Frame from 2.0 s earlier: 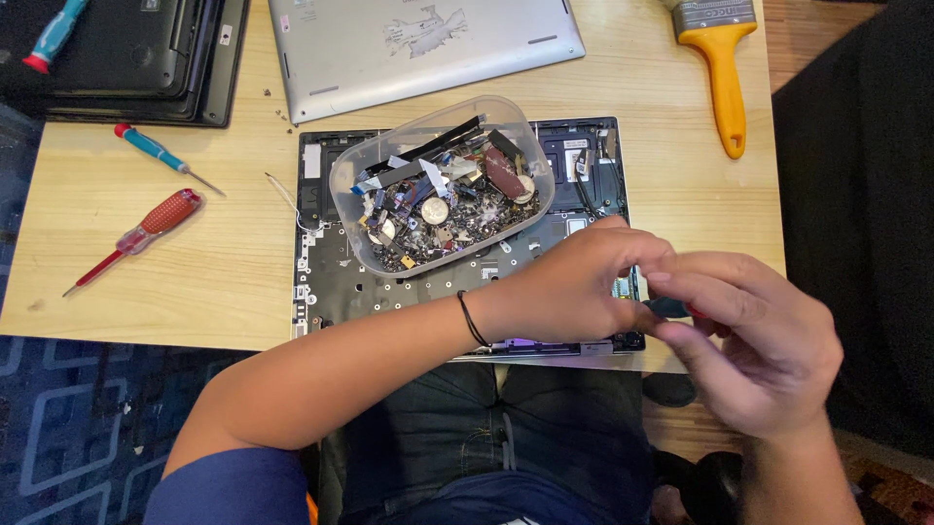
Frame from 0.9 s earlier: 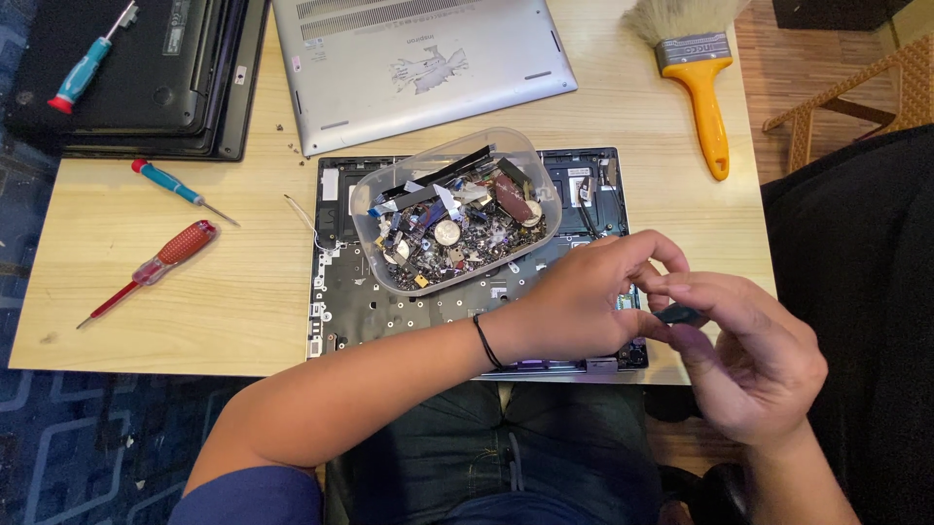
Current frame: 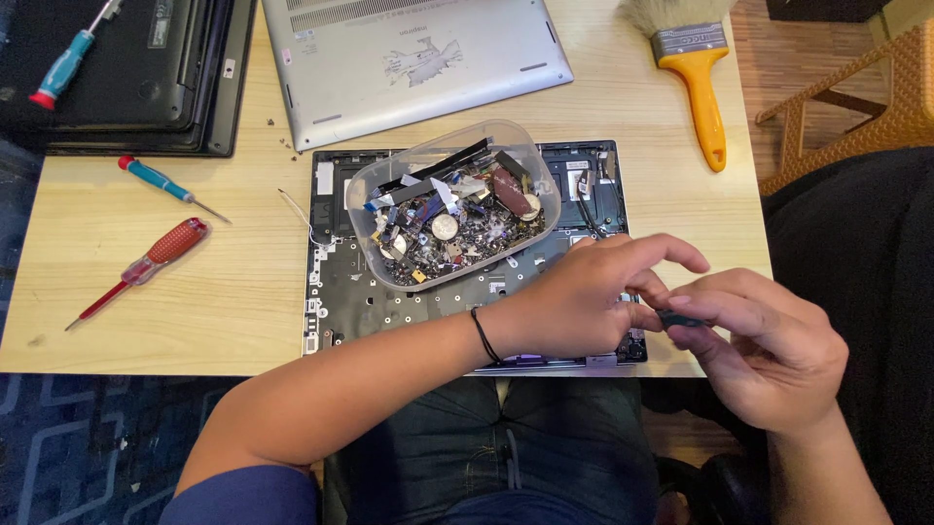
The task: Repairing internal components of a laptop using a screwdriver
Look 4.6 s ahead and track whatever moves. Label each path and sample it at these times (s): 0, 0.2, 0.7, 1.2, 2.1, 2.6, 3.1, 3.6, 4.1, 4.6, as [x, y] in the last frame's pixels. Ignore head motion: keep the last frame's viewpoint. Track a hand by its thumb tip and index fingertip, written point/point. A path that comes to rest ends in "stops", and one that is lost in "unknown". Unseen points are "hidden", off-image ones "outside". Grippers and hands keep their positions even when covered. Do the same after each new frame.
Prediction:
teal precision screwdriver with red cap: [679, 318] [681, 321] [676, 326] [680, 322] [694, 323] [729, 307] [727, 302] [728, 303] [731, 305] [738, 309]
left hand: [666, 333]/[695, 275] [664, 329]/[716, 270] [660, 328]/[718, 248] [665, 342]/[713, 244] [656, 324]/[724, 267] [617, 328]/[618, 328] [620, 328]/[621, 324] [616, 332]/[613, 314] [621, 326]/[614, 309] [628, 322]/[620, 312]
right hand: [672, 333]/[674, 307] [660, 325]/[679, 303] [678, 340]/[668, 318] [678, 336]/[679, 305] [672, 338]/[685, 300] [739, 305]/[761, 273] [747, 291]/[754, 269] [750, 292]/[755, 268] [750, 297]/[762, 269] [764, 303]/[774, 277]

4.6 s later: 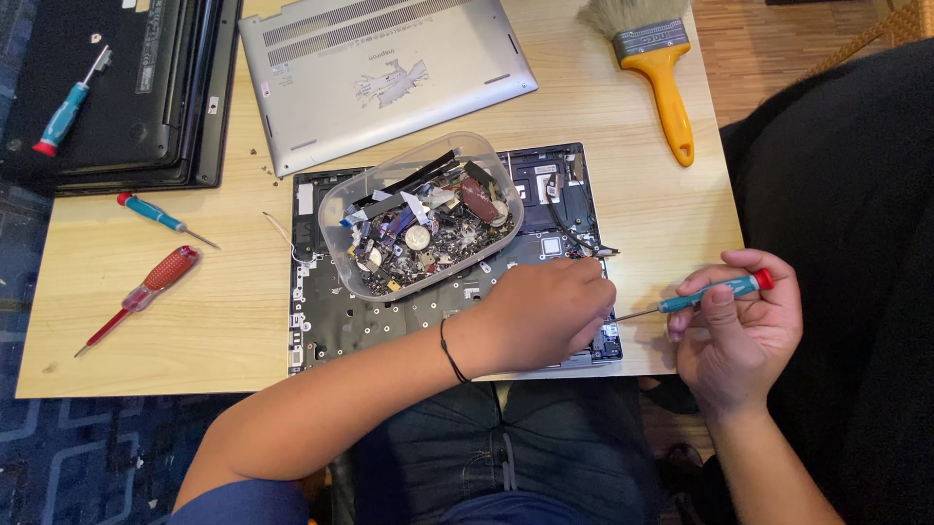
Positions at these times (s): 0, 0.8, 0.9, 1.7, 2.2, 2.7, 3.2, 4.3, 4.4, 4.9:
teal precision screwdriver with red cap: [699, 298] [697, 305] [687, 309] [642, 320] [633, 319] [627, 310] [629, 315] hidden hidden hidden
left hand: [599, 317]/[591, 307] [587, 311]/[594, 313] [593, 308]/[604, 301] [639, 337]/[658, 290] [628, 333]/[621, 307] [630, 336]/[629, 296] [625, 343]/[620, 306] [636, 338]/[625, 318] [610, 318]/[628, 321] [625, 331]/[623, 308]
right hand: [720, 290]/[734, 263] [711, 309]/[737, 276] [683, 314]/[724, 272] [617, 327]/[622, 302] [595, 325]/[607, 303] [651, 326]/[634, 280] [625, 317]/[660, 312] [623, 317]/[668, 322] [616, 319]/[666, 326] [611, 311]/[653, 325]

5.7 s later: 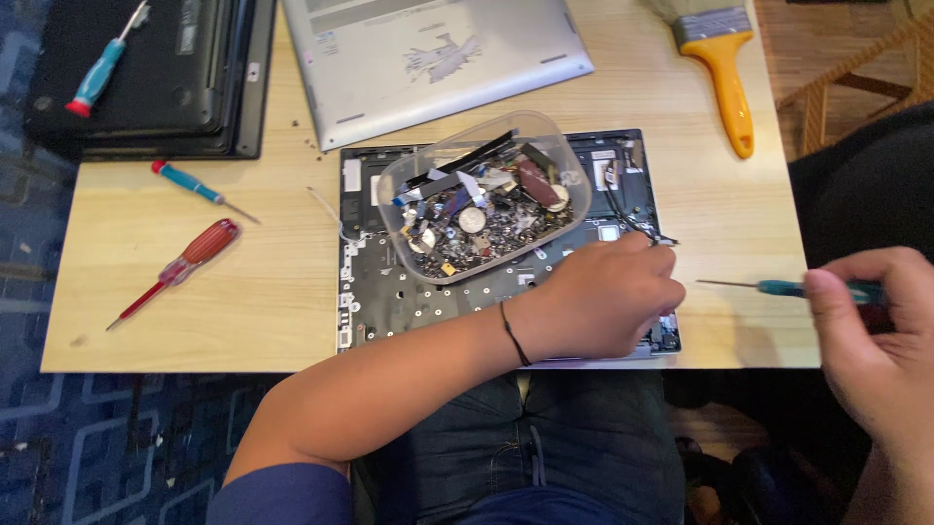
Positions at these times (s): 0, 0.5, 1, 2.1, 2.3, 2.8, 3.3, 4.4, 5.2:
teal precision screwdriver with red cap: [788, 289] [704, 217] [696, 214] stops
teal screwdriver with metal piece at tip: [105, 66] [105, 66] [105, 66] [105, 66] [105, 66] [105, 52] [143, 59] [672, 325] [659, 312]
left hand: [655, 309]/[650, 307] [656, 298]/[666, 295] [672, 293]/[672, 298] [664, 273]/[677, 275] [680, 306]/[694, 278] [103, 91]/[65, 71] [142, 130]/[124, 88] [622, 354]/[647, 307] [624, 352]/[645, 313]
right hand: [820, 273]/[824, 281] [712, 238]/[716, 216] [706, 240]/[707, 217] [696, 245]/[699, 215] [702, 256]/[701, 218] [695, 251]/[697, 224] [723, 254]/[707, 242] [697, 357]/[675, 319] [662, 315]/[667, 313]

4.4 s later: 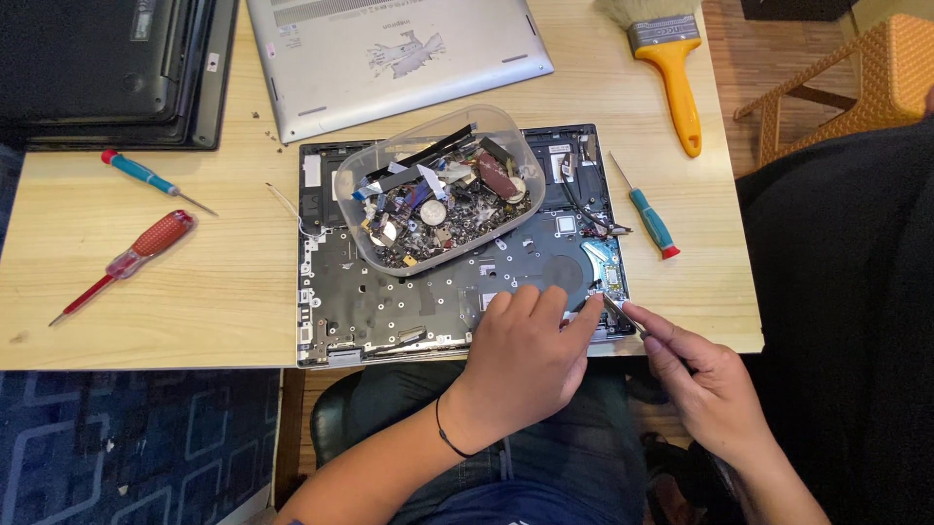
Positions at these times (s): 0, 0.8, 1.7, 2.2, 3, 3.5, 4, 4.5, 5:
teal precision screwdriver with red cap: [645, 210] [645, 210] [645, 210] [645, 210] [645, 210] [645, 210] [645, 210] [665, 207] [601, 69]
teal screwdriver with metal piece at tip: [625, 316] [613, 305] [609, 316] [608, 329] [621, 382] [580, 387] [55, 208] [74, 230] [66, 254]
left hand: [574, 344]/[596, 297] [575, 341]/[593, 303] [597, 342]/[594, 328] [544, 331]/[534, 341] [441, 213]/[441, 211] [562, 424]/[588, 378] [51, 234]/[39, 191] [57, 231]/[42, 211] [386, 160]/[384, 162]
right hand: [646, 346]/[627, 310] [615, 307]/[619, 305] [616, 319]/[618, 331] [613, 329]/[609, 334] [644, 353]/[644, 356] [636, 372]/[635, 362] [645, 280]/[658, 241] [687, 226]/[688, 206] outside/[620, 5]

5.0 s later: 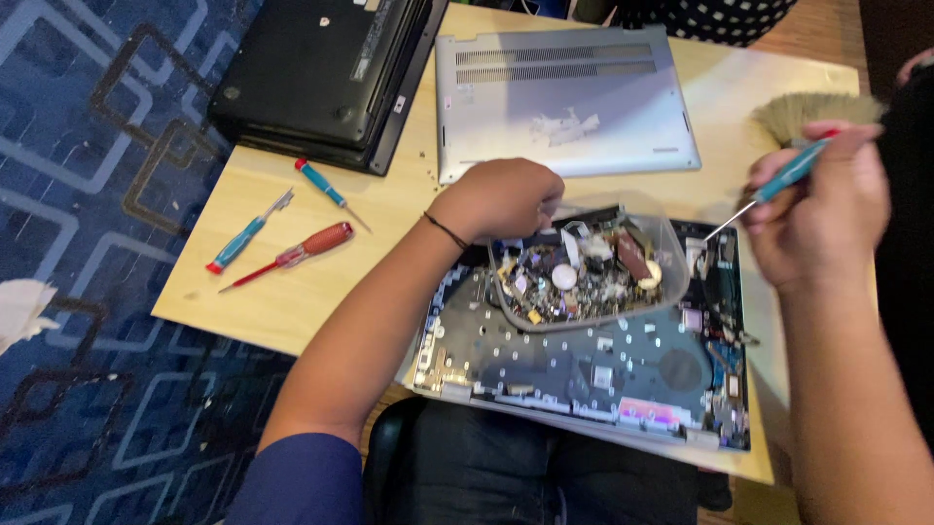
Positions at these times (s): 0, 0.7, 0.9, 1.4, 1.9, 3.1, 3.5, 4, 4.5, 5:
teal precision screwdriver with red cap: [776, 185] [662, 257] [637, 262] [698, 241] [676, 245] [626, 269] [640, 285] [642, 279] [646, 279] [657, 271]
clear plastic container of screws and parts: [587, 267] [585, 248] [590, 243] [593, 244] [595, 242] [588, 243] [596, 256] [600, 259] stops
left hand: [535, 218]/[535, 220] [549, 197]/[568, 194] [550, 197]/[576, 191] [548, 200]/[574, 194] [551, 201]/[576, 192] [534, 200]/[545, 183] [551, 282]/[550, 292] [533, 288]/[548, 289] [551, 305]/[553, 283] [521, 286]/[542, 290]
right hand: [866, 126]/[811, 132] [654, 275]/[688, 264] [629, 275]/[651, 285] [693, 257]/[740, 243] [670, 266]/[718, 240] [625, 303]/[649, 276] [645, 292]/[650, 293] [648, 294]/[677, 267] [651, 290]/[684, 271] [663, 272]/[681, 264]

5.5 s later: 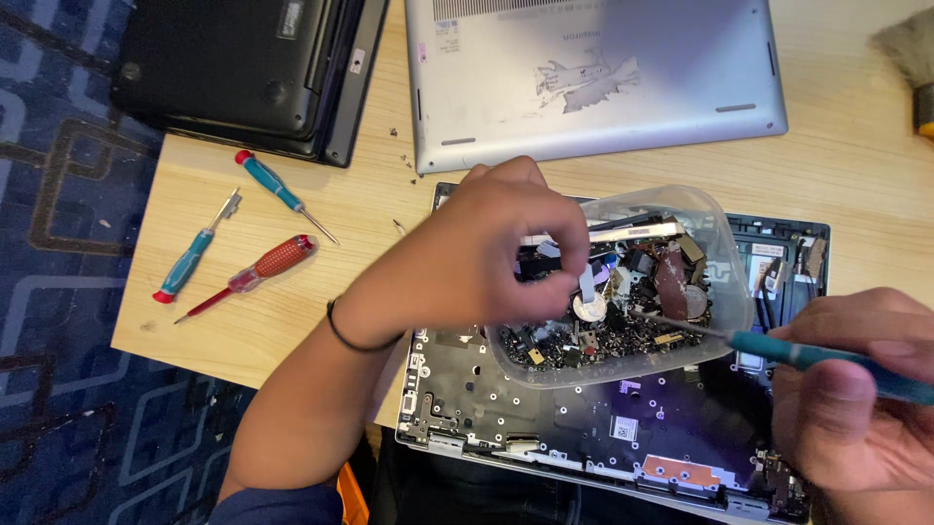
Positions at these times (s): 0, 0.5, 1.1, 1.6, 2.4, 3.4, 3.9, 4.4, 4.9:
teal precision screwdriver with red cap: [795, 353] [831, 412] [802, 405] outside outside outside outside outside outside
left hand: [575, 290]/[570, 287] [640, 297]/[655, 276] [653, 317]/[655, 296] [687, 369]/[706, 384] [799, 502]/[805, 510] [813, 509]/[814, 506] [742, 497]/[829, 515] [728, 491]/[799, 515] outside
right hand: [777, 359]/[770, 373] [868, 466]/[848, 409] [807, 470]/[811, 374] outside outside outside outside outside outside

